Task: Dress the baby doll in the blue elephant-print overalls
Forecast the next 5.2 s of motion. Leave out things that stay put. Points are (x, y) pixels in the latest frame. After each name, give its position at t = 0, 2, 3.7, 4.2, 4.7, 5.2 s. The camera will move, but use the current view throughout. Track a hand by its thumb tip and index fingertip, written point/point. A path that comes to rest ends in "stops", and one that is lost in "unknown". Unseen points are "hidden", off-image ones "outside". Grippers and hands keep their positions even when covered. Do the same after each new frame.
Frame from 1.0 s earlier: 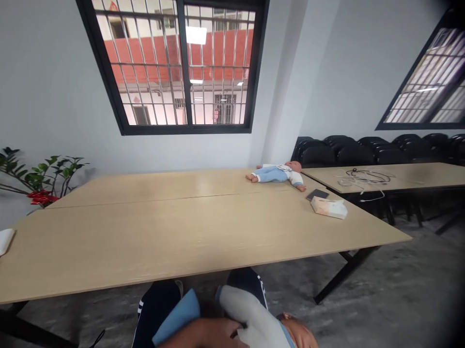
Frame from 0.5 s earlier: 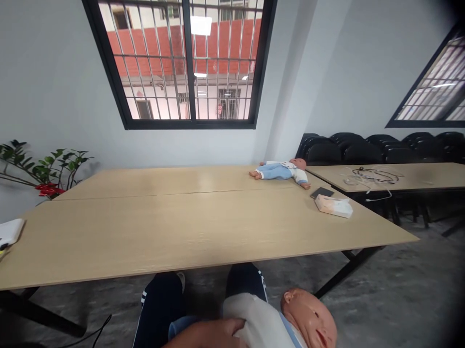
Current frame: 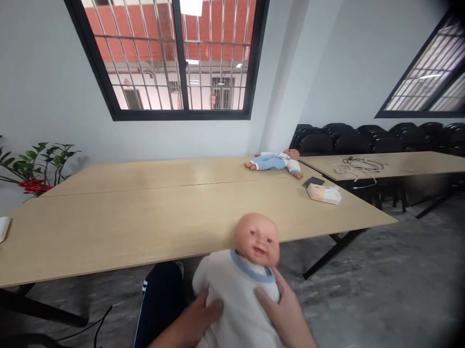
baby doll in white outfit: (238, 302) (210, 191) (210, 168) stops
blue elephant-print overalls: (184, 300) (184, 300) hidden hidden (217, 237) (224, 205)
left hand: (223, 298)/(228, 287) (200, 196)/(197, 199) unknown
right hand: (257, 285)/(258, 265) (211, 195)/(211, 187) unknown

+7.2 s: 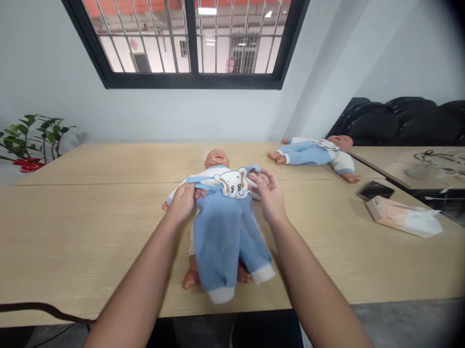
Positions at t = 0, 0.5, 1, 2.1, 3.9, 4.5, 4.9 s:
blue elephant-print overalls: (225, 230) (224, 231) (224, 239) (224, 268) (191, 319) (178, 333) (180, 343)
left hand: (196, 178)/(204, 192) (213, 205)/(205, 203) (215, 209)/(211, 211) (202, 267)/(206, 262) unknown
right hand: (257, 176)/(259, 171) (241, 189)/(242, 174) (224, 328)/(218, 309) (228, 307)/(218, 294) outside/(195, 322) (223, 281)/(219, 305) (138, 276)/(138, 273)

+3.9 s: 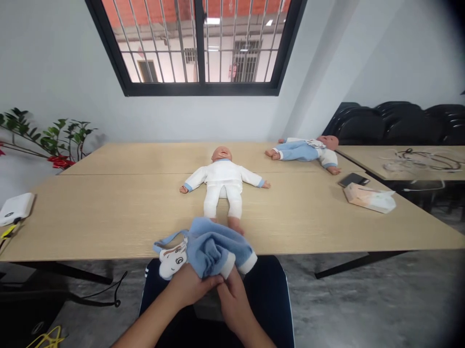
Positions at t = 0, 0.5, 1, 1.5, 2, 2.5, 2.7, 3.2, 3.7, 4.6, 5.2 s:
blue elephant-print overalls: (209, 248) (203, 253) (202, 264) (206, 270) (236, 230) (238, 220) (231, 198) (226, 200) (226, 204) (223, 238) (219, 241)
right hand: (214, 274)/(212, 250) (230, 223)/(228, 236) (171, 228)/(170, 227) (202, 217)/(196, 215) (263, 162)/(265, 160) (222, 200)/(221, 182) (217, 224)/(217, 196) (225, 212)/(223, 190) (224, 211)/(221, 208) (210, 201)/(206, 201) (212, 204)/(207, 201)

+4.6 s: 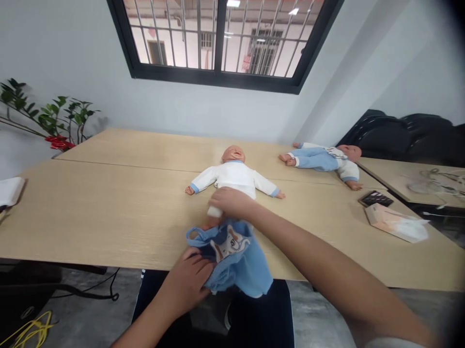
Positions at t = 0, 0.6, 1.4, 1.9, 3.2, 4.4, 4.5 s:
baby doll in white outfit: (235, 180) (238, 178) (239, 183) (241, 185) (242, 187) (239, 184) (239, 184)
blue elephant-print overalls: (232, 257) (226, 259) (210, 249) (206, 249) (210, 253) (236, 221) (234, 220)
left hand: (209, 276)/(219, 268) (199, 277)/(212, 260) (181, 233)/(174, 235) (190, 226)/(180, 214) (201, 228)/(194, 218) (212, 266)/(211, 244) (211, 255)/(214, 250)
right hand: (219, 210)/(214, 209) (220, 212)/(215, 209) (216, 222)/(216, 215) (214, 216)/(213, 212) (220, 235)/(215, 237) (247, 193)/(255, 181) (246, 213)/(253, 196)

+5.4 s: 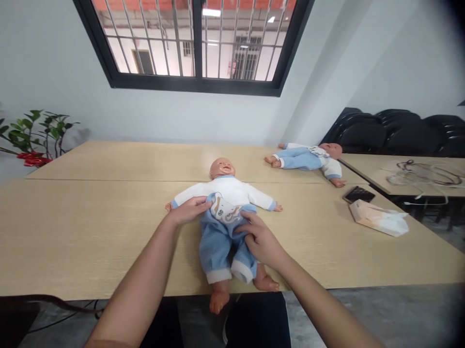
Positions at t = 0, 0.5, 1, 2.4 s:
left hand: (213, 202)/(212, 208) (202, 195)/(203, 186) (244, 215)/(230, 210) (248, 224)/(226, 219)
right hand: (249, 234)/(233, 234) (247, 208)/(246, 204) (247, 194)/(246, 193) (244, 290)/(254, 270)

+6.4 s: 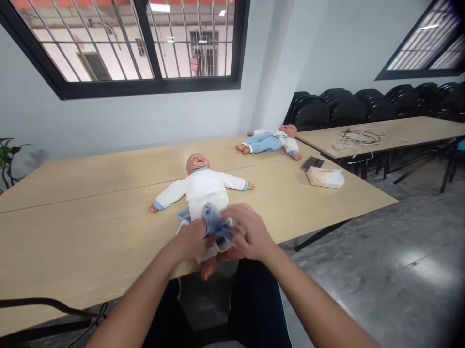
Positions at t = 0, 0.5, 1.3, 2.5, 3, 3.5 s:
blue elephant-print overalls: (216, 229) (214, 238) (200, 233) (207, 237) (205, 232) (205, 240)
left hand: (215, 235)/(217, 230) (204, 248)/(214, 235) (214, 256)/(218, 258) (202, 250)/(205, 240) (210, 255)/(204, 233) (196, 258)/(203, 247)
right hand: (233, 232)/(216, 224) (222, 231)/(233, 242) (219, 199)/(216, 203) (214, 209)/(210, 209) unknown

